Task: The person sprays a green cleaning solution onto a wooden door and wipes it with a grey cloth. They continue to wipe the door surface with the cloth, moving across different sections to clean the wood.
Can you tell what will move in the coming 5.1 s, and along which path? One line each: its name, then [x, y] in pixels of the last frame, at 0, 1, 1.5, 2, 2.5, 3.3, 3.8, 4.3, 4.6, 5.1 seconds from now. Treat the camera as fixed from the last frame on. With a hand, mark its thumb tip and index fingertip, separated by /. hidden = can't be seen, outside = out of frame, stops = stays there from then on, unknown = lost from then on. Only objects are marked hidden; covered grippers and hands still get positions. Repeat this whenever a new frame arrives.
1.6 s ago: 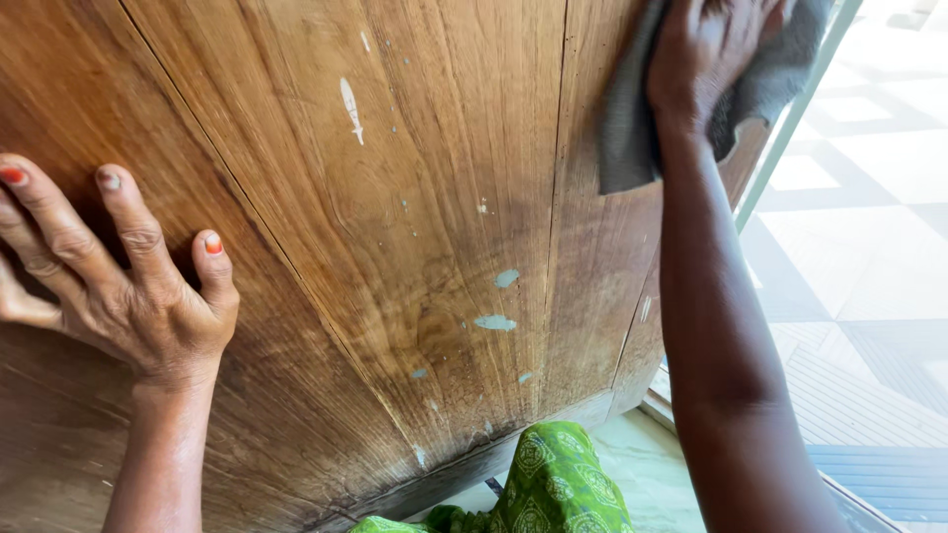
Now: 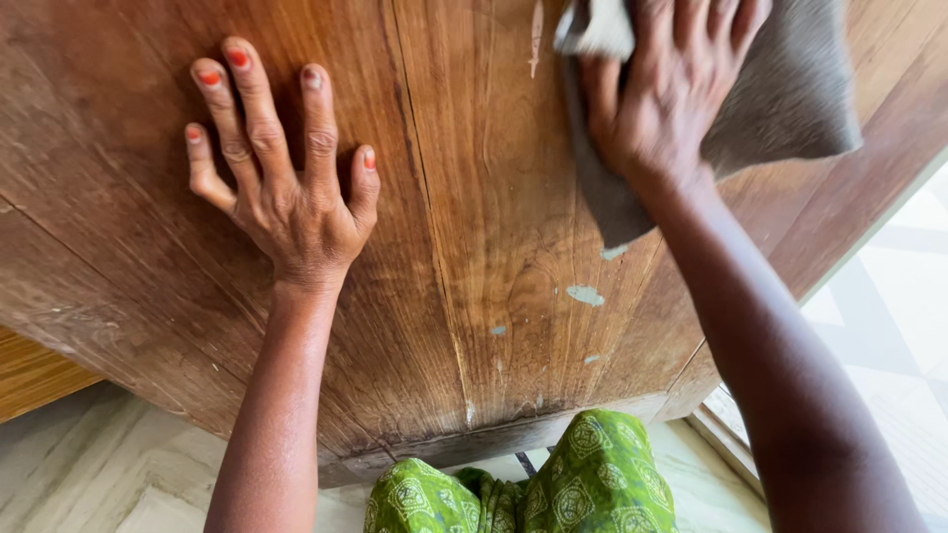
grey cloth: hidden [883, 63] [787, 227] [504, 288] [505, 297] [505, 311] [661, 225] [843, 124] [728, 164] [518, 186]
left hand: [359, 147]/[309, 65] [344, 160]/[292, 78] [351, 153]/[306, 67] [348, 151]/[301, 73] [346, 154]/[297, 76] [343, 154]/[297, 81] [339, 156]/[292, 79] [339, 154]/[292, 76] [341, 156]/[298, 79] [343, 162]/[305, 85]

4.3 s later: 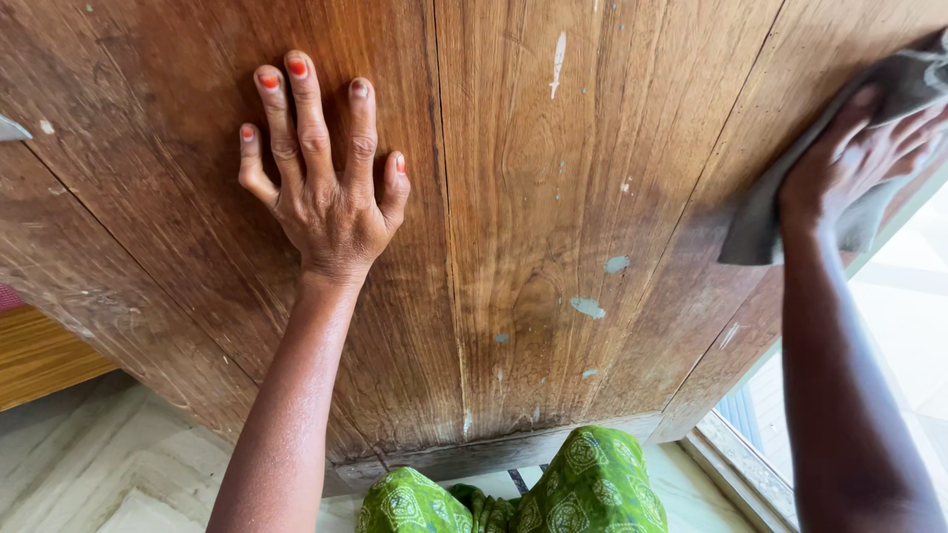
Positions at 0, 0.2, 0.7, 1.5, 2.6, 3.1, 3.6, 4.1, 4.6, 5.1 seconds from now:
grey cloth: [837, 155] [735, 184] [544, 193] [496, 204] [426, 90] [527, 123] [546, 275] [555, 356] [791, 119] [552, 311]
left hand: [389, 151]/[355, 79] [390, 154]/[359, 81] [392, 159]/[364, 88] [389, 164]/[324, 90] [364, 191]/[279, 117] [367, 168]/[299, 96] [375, 154]/[330, 89] [383, 159]/[343, 99] [383, 151]/[340, 86] [383, 151]/[342, 90]
right hand: [866, 100]/[929, 73] [687, 160]/[731, 103] [500, 236]/[472, 189] [436, 246]/[418, 185] [359, 139]/[322, 32] [468, 180]/[433, 109] unknown

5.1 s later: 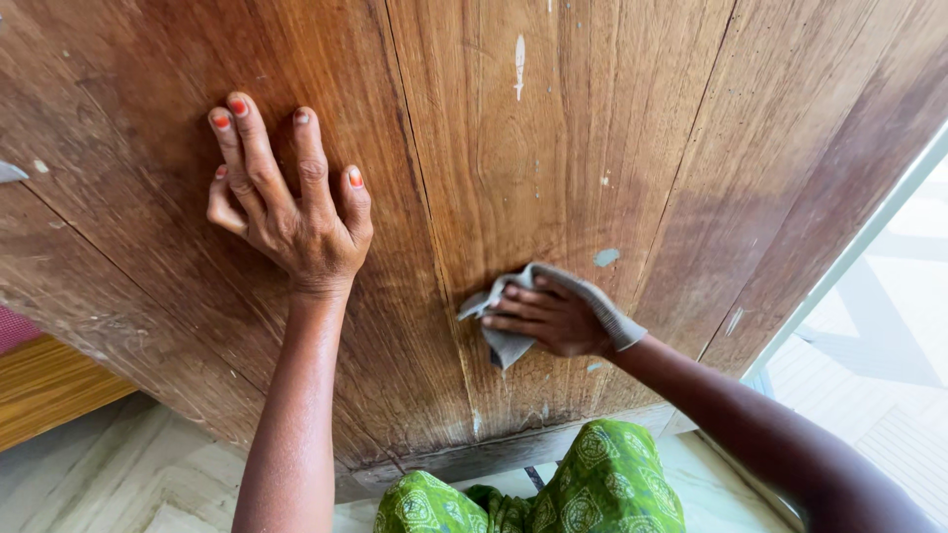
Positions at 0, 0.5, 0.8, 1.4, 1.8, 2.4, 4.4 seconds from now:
grey cloth: [541, 311] [520, 115] [695, 106] [483, 260] [667, 83] [595, 250] hidden
right hand: [521, 326]/[488, 312] [470, 182]/[431, 107] [609, 94]/[637, 8] [457, 301]/[411, 267] [595, 61]/outside [525, 286]/[507, 244] unknown

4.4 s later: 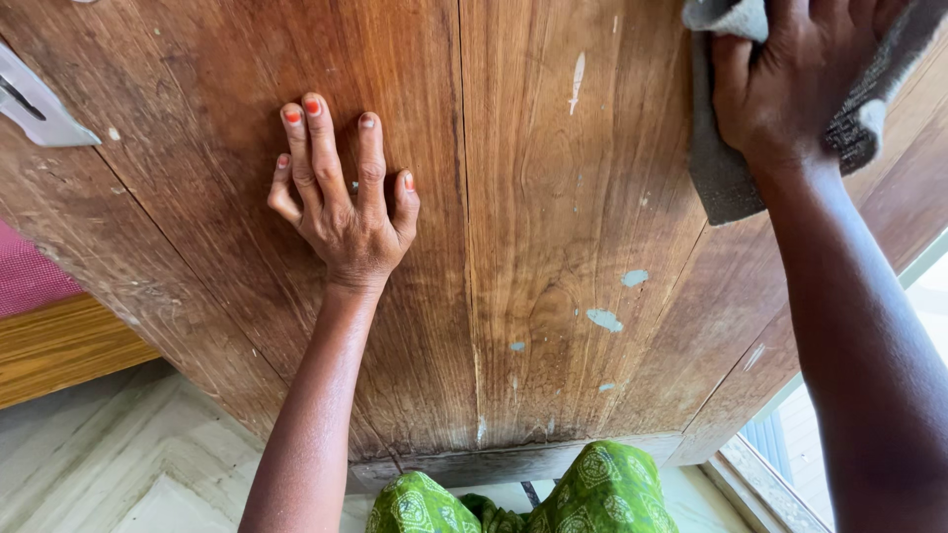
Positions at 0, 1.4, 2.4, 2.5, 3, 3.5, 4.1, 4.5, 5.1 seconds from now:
grey cloth: hidden [733, 261] [738, 306] [715, 308] [527, 344] [741, 301] [520, 341] [745, 307] [547, 334]
left hand: [401, 170]/[368, 112] [368, 233]/[318, 203] [410, 307]/[373, 284] [410, 306]/[374, 281] [414, 307]/[381, 281] stops

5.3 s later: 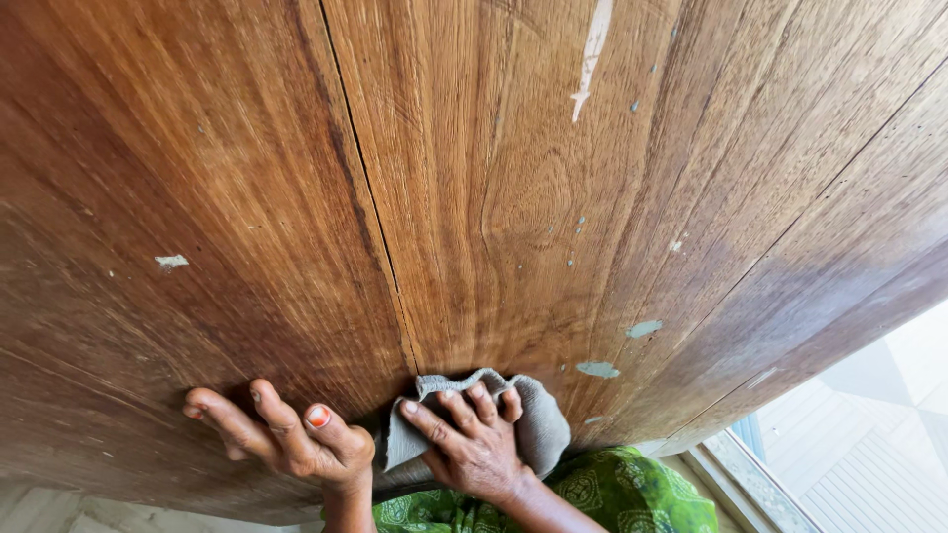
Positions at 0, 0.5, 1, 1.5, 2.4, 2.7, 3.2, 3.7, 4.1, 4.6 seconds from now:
grey cloth: [477, 422] [773, 343] [577, 378] [621, 372] [510, 407] [604, 367] [674, 360] [567, 374] [558, 374] [386, 381]
left hand: [311, 412]/[254, 379] [309, 412]/[249, 381] [308, 412]/[251, 382] [307, 411]/[248, 383] [313, 411]/[254, 381] [314, 407]/[256, 379] [316, 410]/[256, 382] [506, 527]/[480, 487] [581, 439]/[518, 355] [406, 372]/[322, 335]
right hand: [424, 440]/[415, 402] [767, 324]/[819, 309] [510, 380]/[546, 344] [556, 362]/[602, 326] [458, 423]/[458, 375] [545, 367]/[579, 331] [629, 346]/[697, 317] [495, 392]/[536, 337] [527, 397]/[523, 349] [678, 342]/[753, 309]

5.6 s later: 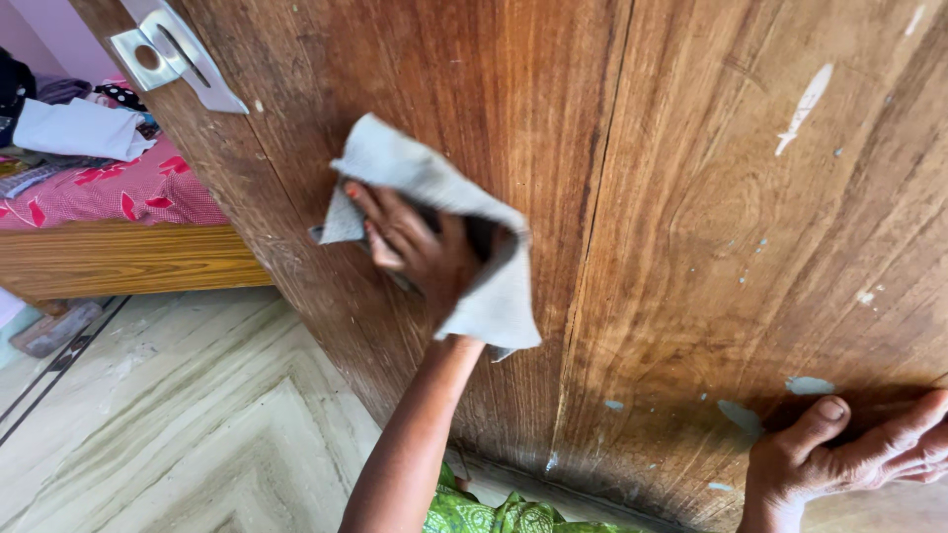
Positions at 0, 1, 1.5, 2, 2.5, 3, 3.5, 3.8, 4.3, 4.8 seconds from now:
grey cloth: [437, 230] [294, 243] [510, 183] [450, 269] [321, 276] [528, 148] [658, 93] [438, 58] [338, 221] [341, 225]
left hand: [524, 224]/[439, 160] [320, 182]/[233, 176] [583, 193]/[500, 108] [489, 288]/[455, 230] [338, 238]/[264, 243] [621, 163]/[540, 61] [745, 119]/outside outside [370, 200]/[294, 156] [408, 194]/[316, 165]
right hand: [834, 407]/[944, 403] [826, 404]/[928, 396] [832, 404]/[931, 403] [830, 402]/[859, 409] [832, 405]/[931, 394] [838, 408]/[938, 391] [845, 406]/outside [846, 414]/[947, 395] [860, 427]/outside outside

